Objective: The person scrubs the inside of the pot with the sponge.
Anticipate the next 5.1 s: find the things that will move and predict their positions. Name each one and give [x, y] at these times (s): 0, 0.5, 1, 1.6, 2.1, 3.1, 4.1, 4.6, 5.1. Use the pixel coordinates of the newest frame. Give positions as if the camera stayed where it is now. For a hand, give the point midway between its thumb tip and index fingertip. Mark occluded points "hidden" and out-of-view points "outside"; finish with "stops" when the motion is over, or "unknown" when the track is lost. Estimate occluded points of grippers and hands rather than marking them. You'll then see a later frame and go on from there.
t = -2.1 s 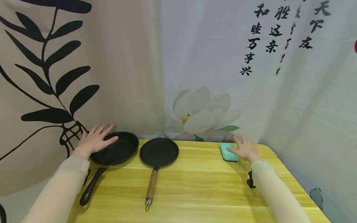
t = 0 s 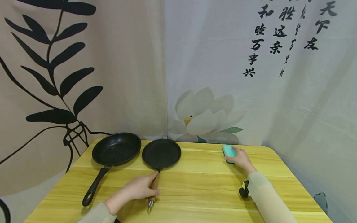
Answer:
small flat black pan with wooden handle: [161, 156] [161, 156] [161, 156] [164, 156] [169, 156] [182, 158] stops
turquoise sponge with dark scouring side: [230, 154] [231, 153] [229, 153] [224, 152] [222, 152] [215, 151] [201, 157] [198, 159] [198, 162]
left hand: [157, 181] [157, 181] [157, 182] [161, 182] [167, 183] [183, 185] stops
right hand: [225, 152] [226, 152] [225, 152] [220, 151] [218, 151] [211, 151] [197, 158] [195, 159] [196, 163]

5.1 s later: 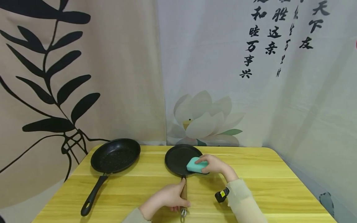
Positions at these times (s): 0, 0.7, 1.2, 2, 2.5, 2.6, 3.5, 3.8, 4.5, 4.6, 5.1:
turquoise sponge with dark scouring side: [197, 165] [198, 166] [197, 165] [194, 167] [191, 167] [191, 166] [185, 166] [183, 165] [180, 165] [180, 165] [177, 163]
right hand: [195, 166] [195, 168] [195, 168] [192, 169] [189, 169] [188, 169] [182, 169] [180, 169] [176, 170] [176, 169] [173, 167]

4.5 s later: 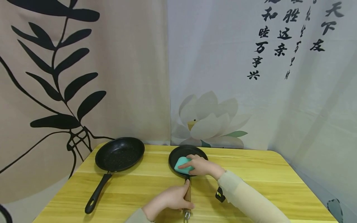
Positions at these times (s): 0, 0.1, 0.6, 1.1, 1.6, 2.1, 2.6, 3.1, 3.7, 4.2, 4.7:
turquoise sponge with dark scouring side: [184, 165] [184, 165] [181, 163] [180, 161] [179, 158] [178, 155] [179, 154] [186, 151] [195, 152] [198, 155] [201, 157]
right hand: [180, 170] [180, 170] [177, 167] [175, 165] [174, 163] [174, 159] [174, 157] [181, 154] [189, 154] [192, 156] [194, 159]

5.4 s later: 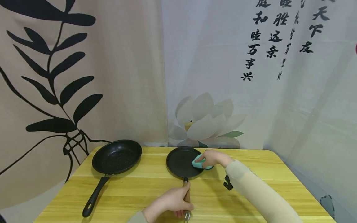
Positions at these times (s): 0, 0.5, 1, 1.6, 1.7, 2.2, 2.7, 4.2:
turquoise sponge with dark scouring side: [202, 162] [204, 165] [203, 168] [199, 169] [198, 169] [191, 169] [185, 169] [175, 157]
right hand: [195, 164] [197, 168] [196, 170] [192, 171] [191, 172] [185, 173] [179, 173] [168, 161]

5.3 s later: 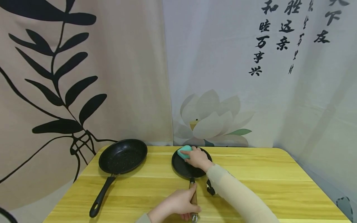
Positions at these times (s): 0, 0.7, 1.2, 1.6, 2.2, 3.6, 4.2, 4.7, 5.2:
turquoise sponge with dark scouring side: [185, 152] [192, 152] [196, 154] [196, 156] [194, 161] [181, 163] [181, 157] [184, 154] [191, 156]
right hand: [179, 156] [186, 155] [189, 156] [189, 159] [187, 164] [174, 166] [174, 161] [177, 156] [184, 158]

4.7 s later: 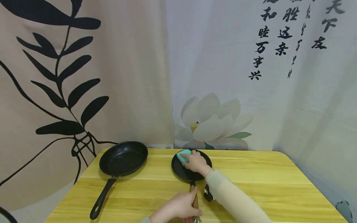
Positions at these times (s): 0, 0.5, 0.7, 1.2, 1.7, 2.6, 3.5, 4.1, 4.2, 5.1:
small flat black pan with wooden handle: [191, 167] [191, 168] [191, 168] [192, 168] [192, 168] [196, 167] [222, 166] [226, 164] stops
turquoise sponge with dark scouring side: [185, 156] [191, 158] [192, 160] [195, 164] [200, 159] [211, 155] [241, 154] [246, 154] stops
left hand: [197, 199] [197, 199] [197, 199] [198, 199] [197, 199] [200, 200] [229, 197] [238, 193] [238, 192] [241, 191]
right hand: [178, 159] [184, 160] [186, 163] [189, 166] [196, 155] [211, 150] [243, 151] [248, 150] stops

